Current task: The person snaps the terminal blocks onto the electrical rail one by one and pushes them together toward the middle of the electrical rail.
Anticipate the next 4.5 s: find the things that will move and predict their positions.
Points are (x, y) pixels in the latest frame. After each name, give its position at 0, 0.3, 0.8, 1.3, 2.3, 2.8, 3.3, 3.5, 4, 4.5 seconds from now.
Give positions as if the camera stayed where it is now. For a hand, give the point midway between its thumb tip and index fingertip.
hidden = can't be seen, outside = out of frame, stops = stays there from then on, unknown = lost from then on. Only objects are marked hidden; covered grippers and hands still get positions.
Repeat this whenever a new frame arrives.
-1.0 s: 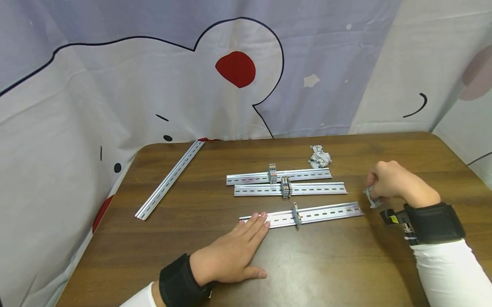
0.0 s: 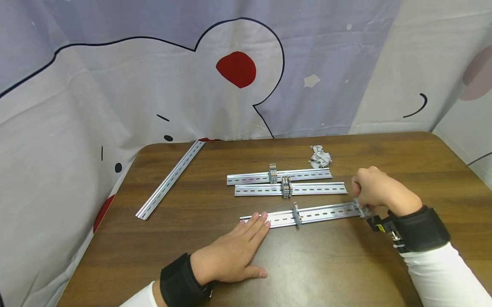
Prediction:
gray terminal block: (360, 208) (359, 209) (360, 210) (358, 207) (349, 208) (339, 209) (330, 211) (324, 211) (316, 213) (304, 214)
right hand: (356, 198) (355, 195) (348, 200) (353, 203) (347, 205) (337, 206) (327, 207) (323, 208) (313, 209) (301, 210)

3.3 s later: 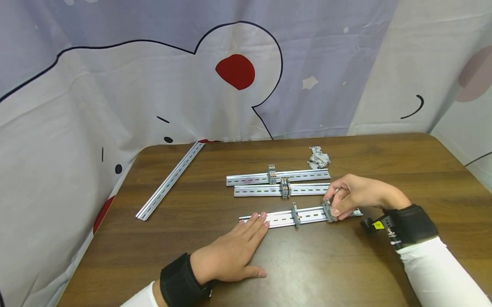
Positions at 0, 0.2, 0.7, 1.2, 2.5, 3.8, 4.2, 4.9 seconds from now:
gray terminal block: (328, 211) (323, 212) (314, 213) (303, 214) (296, 215) stops
right hand: (326, 207) (321, 208) (311, 209) (300, 210) (300, 193) (313, 152) (314, 159) (317, 158)

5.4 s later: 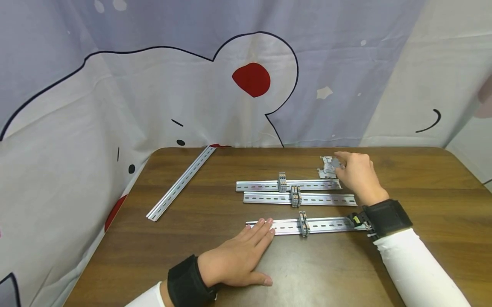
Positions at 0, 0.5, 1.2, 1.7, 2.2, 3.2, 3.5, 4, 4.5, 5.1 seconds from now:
gray terminal block: (336, 165) (338, 172) (354, 205) (365, 221) (363, 221) (364, 221) (363, 221) (364, 221) (361, 221) (351, 221)
right hand: (333, 161) (336, 167) (348, 198) (360, 214) (364, 210) (359, 213) (359, 211) (353, 211) (356, 214) (346, 215)

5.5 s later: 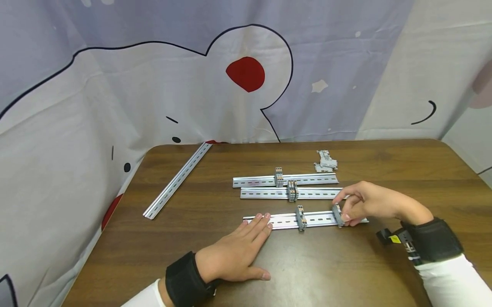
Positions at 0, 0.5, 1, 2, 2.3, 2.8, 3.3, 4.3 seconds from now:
gray terminal block: (302, 218) (302, 218) (302, 218) (302, 218) (302, 218) (300, 218) (278, 212) (269, 205)
gray terminal block: (338, 216) (325, 217) (310, 218) (304, 218) (304, 218) (303, 218) (281, 212) (272, 205)
slotted metal rail with terminal blocks: (305, 220) (305, 220) (305, 220) (305, 220) (305, 220) (305, 219) (284, 213) (275, 207)
right hand: (334, 209) (321, 210) (307, 211) (303, 212) (335, 212) (352, 216) (331, 212) (303, 183)

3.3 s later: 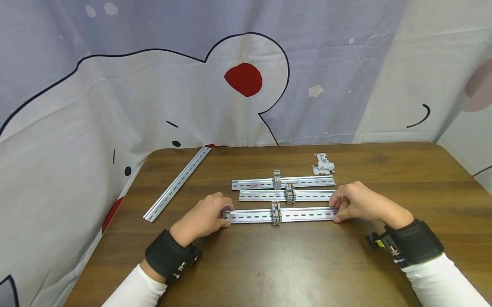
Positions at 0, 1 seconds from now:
gray terminal block: (276, 213) (267, 207)
gray terminal block: (279, 213) (270, 207)
slotted metal rail with terminal blocks: (281, 215) (273, 208)
left hand: (230, 216) (204, 197)
right hand: (328, 213) (301, 184)

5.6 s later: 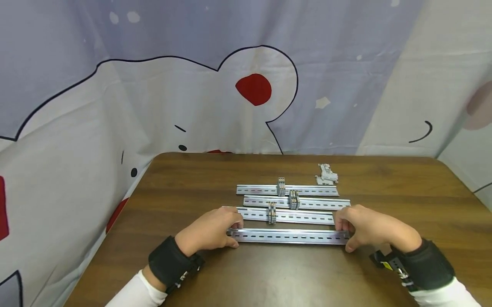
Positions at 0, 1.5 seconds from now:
left hand: (237, 236) (256, 255)
right hand: (338, 239) (323, 175)

